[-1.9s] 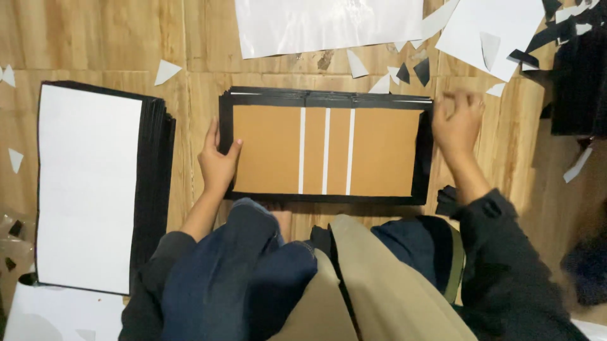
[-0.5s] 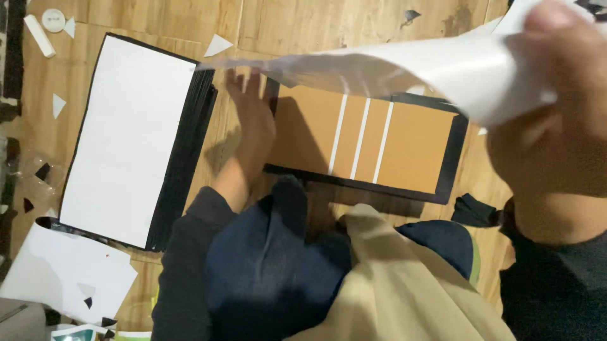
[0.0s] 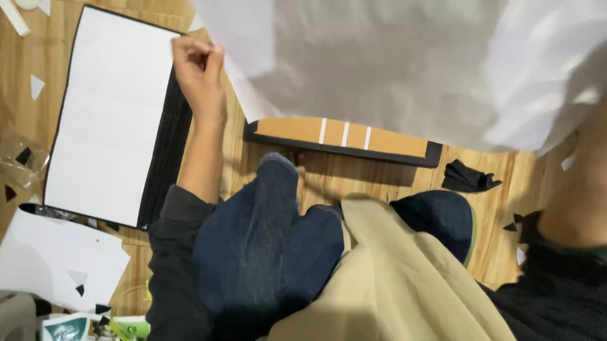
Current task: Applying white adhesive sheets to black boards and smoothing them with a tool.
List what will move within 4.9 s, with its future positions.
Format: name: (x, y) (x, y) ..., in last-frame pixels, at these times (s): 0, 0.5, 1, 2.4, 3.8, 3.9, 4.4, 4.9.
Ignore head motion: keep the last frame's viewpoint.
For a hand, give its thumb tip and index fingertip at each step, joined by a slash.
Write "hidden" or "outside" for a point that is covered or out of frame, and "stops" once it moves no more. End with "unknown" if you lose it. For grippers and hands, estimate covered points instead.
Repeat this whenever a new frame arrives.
white adhesive sheet: (398, 62) (353, 112) (353, 108) (343, 110) (352, 95) (352, 90) (345, 103) (345, 103)
black smoothing cloth: (469, 177) (469, 177) (469, 177) (469, 177) (469, 177) (469, 177) (456, 177) (344, 99)
left hand: (218, 46)/(204, 53) (246, 87)/(268, 61) (246, 77)/(263, 51) (244, 79)/(260, 55) (242, 104)/(231, 101) (240, 106)/(231, 103) (272, 74)/(256, 56) (313, 84)/(314, 57)
right hand: (581, 37)/(606, 29) (452, 114)/(449, 103) (451, 104)/(447, 86) (447, 103)/(447, 83) (467, 129)/(482, 113) (465, 133)/(477, 120) (466, 167)/(494, 171) (344, 101)/(350, 62)

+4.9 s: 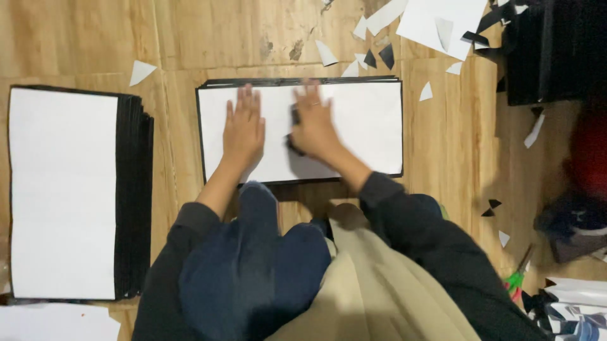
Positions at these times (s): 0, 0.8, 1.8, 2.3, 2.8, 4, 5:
black smoothing cloth: (296, 130) (374, 110) (322, 102) (323, 177) (318, 142) (282, 111) (258, 86)
left hand: (263, 118)/(258, 92) (248, 126)/(230, 98) (229, 129)/(220, 102) (230, 130)/(221, 104) (228, 129)/(210, 106) (254, 145)/(254, 118) (255, 148)/(246, 119)
right hand: (298, 128)/(295, 90) (398, 92)/(406, 68) (325, 109)/(317, 104) (329, 186)/(318, 183) (323, 157)/(314, 143) (304, 134)/(281, 120) (264, 91)/(260, 91)

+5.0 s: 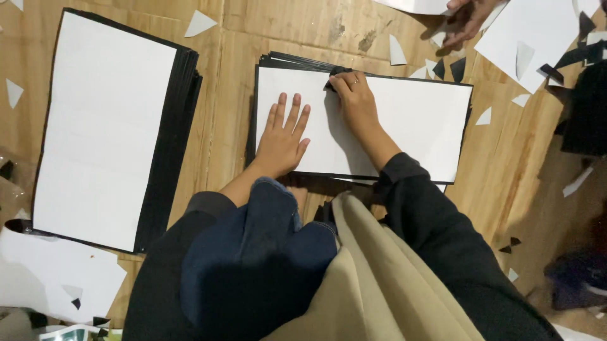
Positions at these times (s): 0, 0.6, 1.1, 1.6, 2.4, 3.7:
white adhesive sheet: (360, 126) (359, 132) (362, 130) (361, 133) (362, 133) (369, 138)
black-edged brown board: (360, 126) (359, 132) (362, 130) (361, 133) (362, 133) (369, 138)
black smoothing cloth: (337, 77) (386, 100) (414, 107) (410, 191) (471, 145) (473, 175)
left hand: (309, 139)/(309, 107) (312, 143)/(310, 110) (314, 143)/(312, 109) (314, 144)/(310, 110) (313, 144)/(310, 111) (292, 143)/(266, 114)
right hand: (335, 82)/(331, 80) (387, 107)/(384, 100) (411, 127)/(406, 115) (427, 206)/(412, 210) (442, 165)/(463, 144) (486, 167)/(500, 163)

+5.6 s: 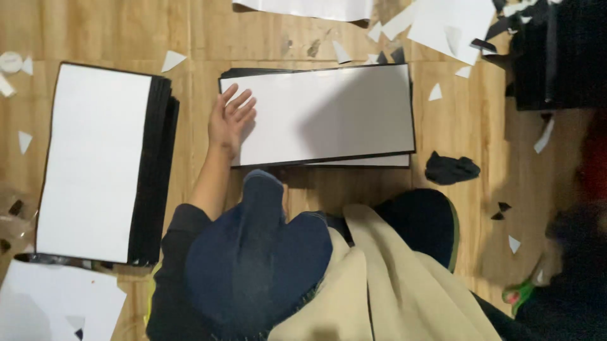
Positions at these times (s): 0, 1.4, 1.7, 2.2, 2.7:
black-edged brown board: hidden (310, 132) (324, 90) (331, 103) (324, 120)
stack of black boards with white lining: (351, 163) (351, 163) (323, 79) (330, 96) (329, 75)
left hand: (218, 96)/(234, 87) (223, 108)/(216, 114) (192, 104)/(178, 85) (212, 104)/(191, 101) (240, 113)/(226, 104)
right hand: (565, 74)/(559, 73) (395, 112)/(400, 117) (468, 98)/(479, 88) (446, 109)/(456, 103) (406, 113)/(422, 114)

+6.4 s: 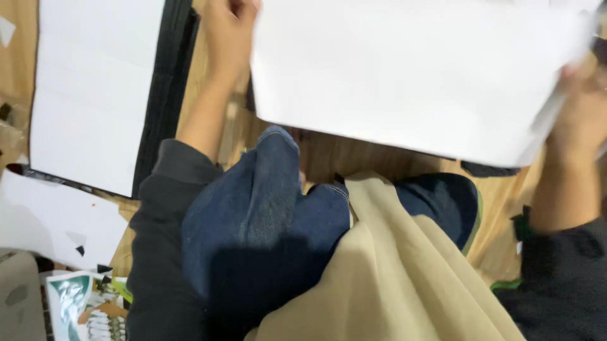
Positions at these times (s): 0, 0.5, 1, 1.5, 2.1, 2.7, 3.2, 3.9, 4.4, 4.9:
white adhesive sheet: (413, 71) (387, 77) (382, 71) (372, 78) (376, 77) (378, 75) (369, 78) stops
black smoothing cloth: (488, 170) (488, 170) (488, 170) (488, 170) (488, 170) (488, 170) (488, 170) (409, 101) (400, 48) (372, 72)
left hand: outside/(245, 8) (264, 29)/(283, 3) (271, 19)/outside (267, 24)/(276, 1) (268, 24)/(278, 4) (304, 36)/outside (291, 19)/outside (319, 97)/(313, 51) (326, 135)/(344, 79) (325, 138)/(344, 80)
right hand: (566, 61)/(574, 75) (497, 85)/(494, 75) (490, 85)/(491, 70) (483, 88)/(488, 73) (488, 87)/(492, 71) (436, 45)/(462, 11) (473, 75)/(500, 56) (414, 116)/(415, 90) (412, 60)/(410, 42) (388, 78)/(380, 62)

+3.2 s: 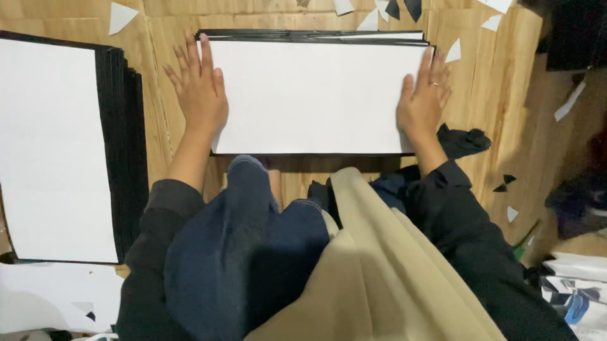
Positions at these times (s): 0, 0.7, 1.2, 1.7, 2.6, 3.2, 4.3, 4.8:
black smoothing cloth: (463, 141) (361, 104) (338, 59) (317, 89) (280, 54) (361, 128) (505, 150) (519, 167)
left hand: (216, 67)/(202, 36) (266, 131)/(248, 89) (282, 165)/(283, 111) (282, 167)/(282, 113) (282, 164)/(265, 106) (280, 169)/(272, 109) (281, 167)/(276, 115) (286, 166)/(276, 111)
right hand: (410, 74)/(431, 50) (364, 125)/(355, 103) (348, 73)/(340, 58) (328, 96)/(316, 83) (283, 56)/(279, 54) (366, 136)/(385, 104) (509, 164)/(516, 146) unknown

